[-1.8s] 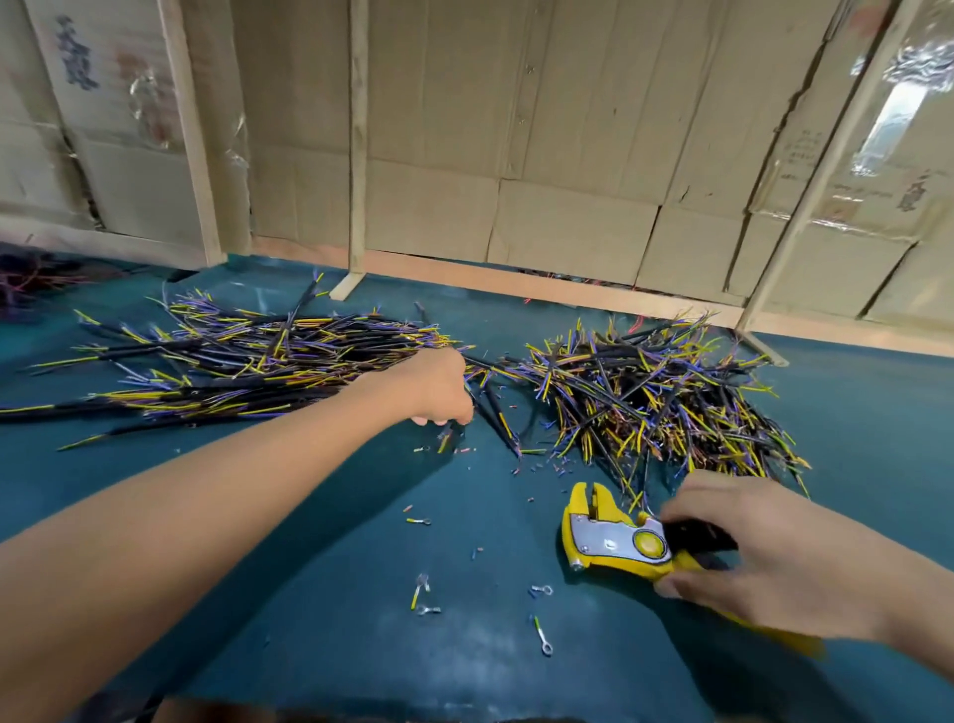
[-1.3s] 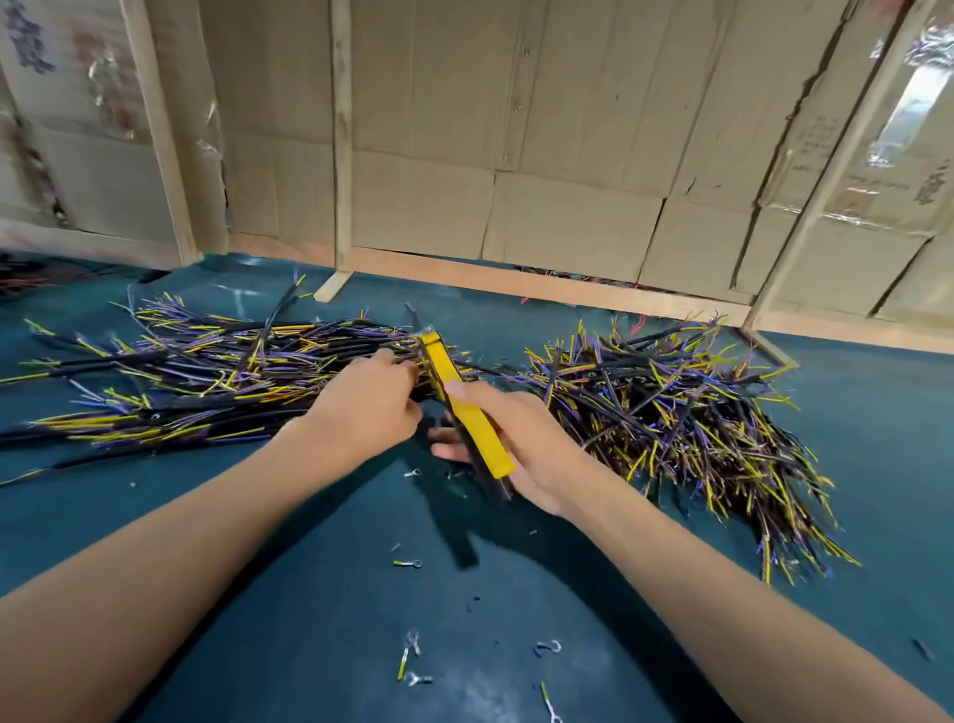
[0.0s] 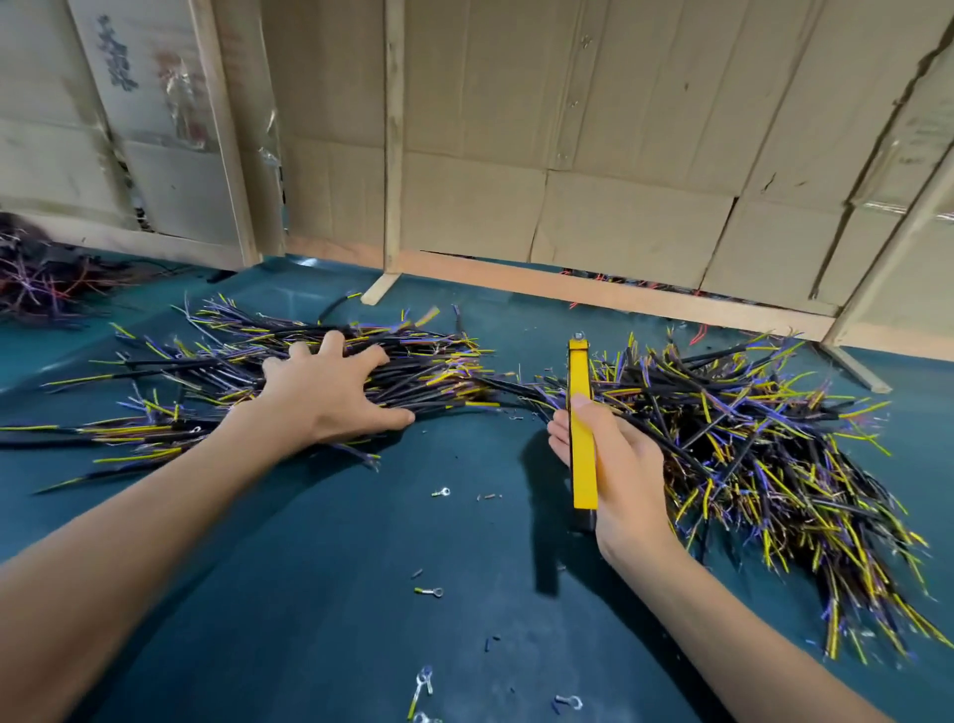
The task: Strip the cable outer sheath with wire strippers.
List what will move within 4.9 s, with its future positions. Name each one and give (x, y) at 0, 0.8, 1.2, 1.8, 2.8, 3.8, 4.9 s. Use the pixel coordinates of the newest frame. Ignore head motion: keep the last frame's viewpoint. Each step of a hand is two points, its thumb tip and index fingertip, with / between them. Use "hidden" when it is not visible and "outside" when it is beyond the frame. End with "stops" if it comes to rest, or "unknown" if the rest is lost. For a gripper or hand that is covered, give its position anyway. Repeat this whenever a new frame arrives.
yellow and black wire stripper: (581, 425) (600, 426) (609, 409) (638, 410) (634, 435) (584, 451) (557, 475)
bundle of black cables: (306, 410) (338, 460) (306, 470) stops
short black multicore cable: hidden hidden hidden (503, 410) (504, 416) (465, 477) (416, 418)
left hand: (418, 417)/(384, 363) (387, 503)/(428, 438) (418, 442)/(430, 440) (438, 401)/(465, 388) (468, 418)/(512, 382) (510, 422)/(514, 455) (444, 357)/(463, 372)
right hand: (573, 399)/(559, 424) (589, 396)/(571, 417) (600, 416)/(567, 407) (574, 428)/(583, 407) (585, 445)/(583, 418) (513, 472)/(515, 444) (521, 472)/(474, 499)

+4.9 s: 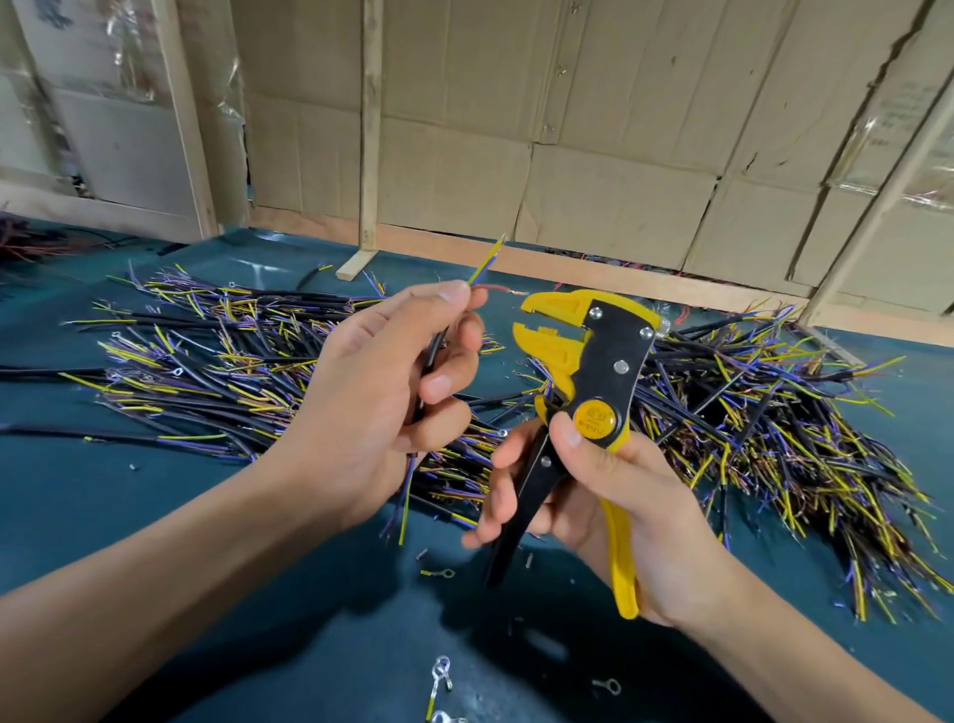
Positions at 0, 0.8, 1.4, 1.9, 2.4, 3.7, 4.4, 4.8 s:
yellow and black wire stripper: (592, 426) (594, 432) (617, 419) (683, 380) (676, 383) (643, 392) stops
short black multicore cable: (429, 365) (436, 386) (432, 384) (476, 444) (471, 450) (438, 380) (495, 351) (481, 350)
left hand: (462, 293)/(485, 309) (498, 328)/(510, 335) (491, 326)/(502, 339) (529, 390)/(538, 425) (532, 386)/(544, 408) (476, 319)/(483, 304) (451, 315)/(448, 295) (434, 303)/(433, 285)
right hand: (552, 424)/(496, 460) (542, 437)/(506, 472) (572, 421)/(537, 467) (574, 400)/(569, 375) (560, 419)/(579, 389) (573, 400)/(544, 403) (581, 412)/(553, 391) (589, 415)/(552, 400)

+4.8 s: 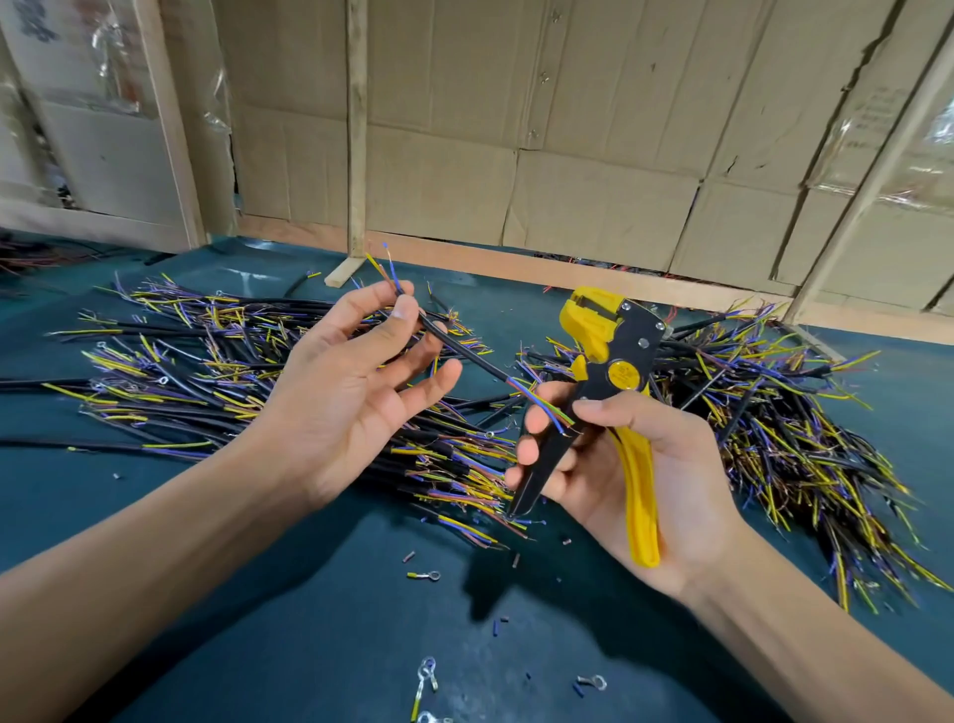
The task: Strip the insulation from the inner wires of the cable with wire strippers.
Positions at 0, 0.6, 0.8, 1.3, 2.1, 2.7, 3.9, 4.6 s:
yellow and black wire stripper: (619, 388) (769, 351) (790, 351) (700, 353) (696, 368) (626, 387) (642, 381) (650, 369)
short black multicore cable: (465, 352) (652, 287) hidden hidden hidden hidden hidden hidden
black multicore cable with ring terminal: hidden hidden hidden (475, 380) (454, 444) (444, 485) (411, 489) (408, 500)
left hand: (418, 306)/(417, 289) (452, 440)/(455, 435) (433, 430)/(437, 443) (464, 376)/(488, 354) (510, 390)/(539, 406) (536, 414)/(501, 451) (525, 445)/(519, 501) (503, 445)/(462, 489)
right hand: (571, 413)/(534, 398) (668, 347)/(680, 333) (707, 328)/(705, 320) (609, 373)/(615, 361) (591, 372)/(596, 364) (525, 438)/(549, 410) (533, 417)/(545, 395) (571, 410)/(570, 379)

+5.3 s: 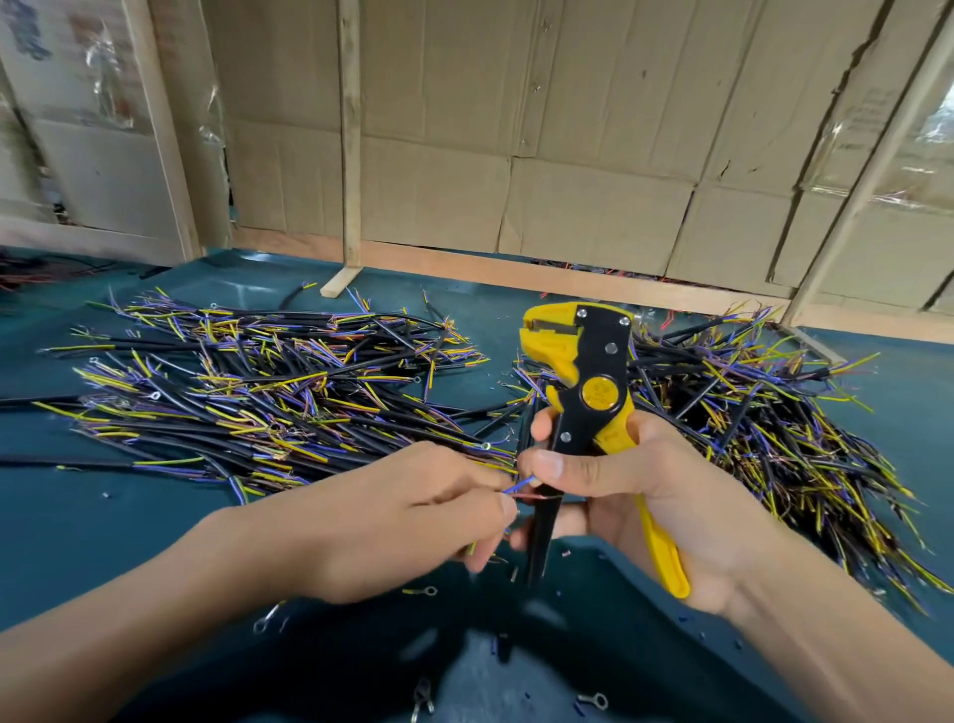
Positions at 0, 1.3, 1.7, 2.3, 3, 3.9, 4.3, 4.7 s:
yellow and black wire stripper: (599, 405) (571, 452) (572, 452) (582, 439) (572, 431) (608, 406) (622, 395) (642, 381)
black multicore cable with ring terminal: (402, 537) (382, 468) (382, 471) (382, 474) (377, 399) (413, 380) (474, 423) (475, 429)
left hand: (511, 503)/(480, 558) (457, 390)/(429, 458) unknown
right hand: (524, 479)/(520, 440) (522, 515)/(508, 522) (524, 510)/(519, 517) (545, 526)/(558, 538) (526, 516)/(497, 495) (536, 414)/(513, 444) (529, 426)/(537, 423) (552, 434)/(571, 416)

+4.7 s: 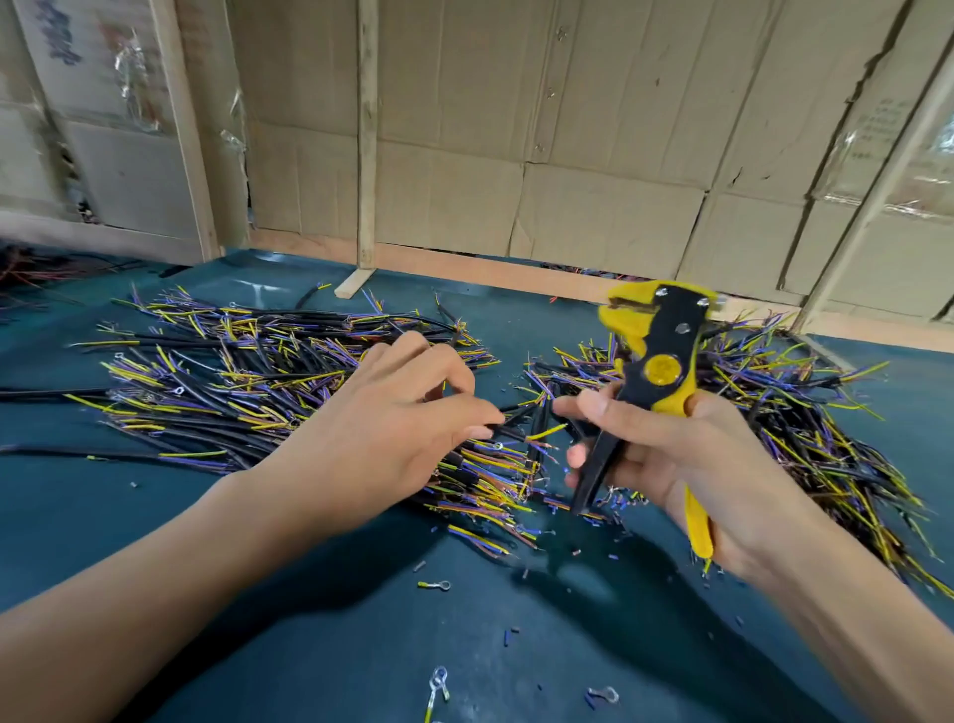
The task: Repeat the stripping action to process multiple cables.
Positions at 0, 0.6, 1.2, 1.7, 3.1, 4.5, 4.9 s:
yellow and black wire stripper: (657, 382) (641, 392) (818, 339) (708, 380) (677, 381) (614, 413) (603, 438)
black multicore cable with ring terminal: (492, 426) (522, 430) hidden hidden hidden hidden hidden
black multicore cable: hidden hidden (460, 416) (472, 393) (486, 462) (418, 424) (403, 419)
left hand: (475, 424)/(488, 415) (491, 423)/(505, 389) (475, 415)/(481, 411) (495, 397)/(523, 370) (530, 416)/(536, 437) (470, 370)/(442, 346) (456, 340)/(413, 315)
right hand: (569, 432)/(586, 415) (543, 451)/(569, 422) (727, 342)/(746, 344) (579, 438)/(597, 391) (573, 415)/(588, 389) (545, 440)/(523, 451) (542, 467)/(529, 481)

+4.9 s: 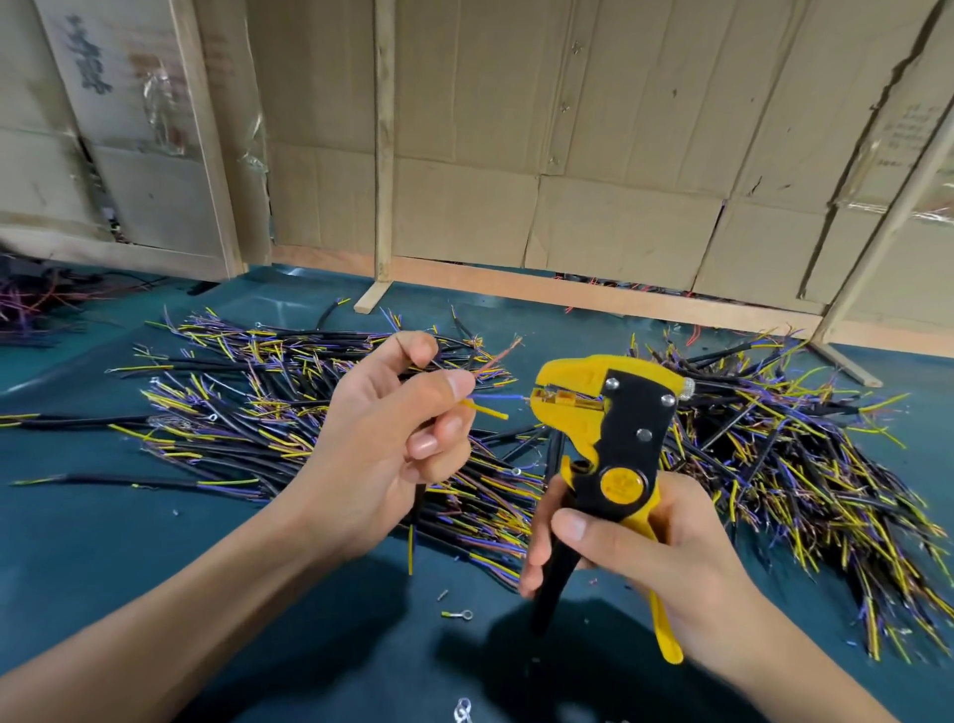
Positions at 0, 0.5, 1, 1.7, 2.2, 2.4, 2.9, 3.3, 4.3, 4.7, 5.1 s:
yellow and black wire stripper: (617, 486) (614, 494) (624, 482) (611, 477) (638, 478) (647, 458) (700, 417) (688, 425) (664, 454) (626, 455) hidden
black multicore cable: (423, 470) (424, 476) (433, 467) (425, 428) (435, 422) (451, 418) (541, 413) (591, 457) (569, 465) (553, 480) (548, 500)
left hand: (474, 391)/(433, 368) (482, 386)/(440, 365) (491, 397)/(443, 371) (457, 407)/(468, 403) (476, 418)/(479, 404) (477, 416)/(486, 384) (495, 436)/(498, 417) (537, 489)/(552, 484) (521, 459)/(566, 448) (521, 397)/(520, 408) (557, 452)/(546, 419)
right hand: (557, 514)/(545, 525) (558, 523)/(544, 538) (568, 533)/(556, 543) (571, 549)/(536, 536) (568, 541)/(591, 559) (569, 474)/(576, 506) (609, 426)/(602, 412) (615, 428)/(612, 431) (553, 513)/(580, 477) (548, 520)/(533, 495) unknown

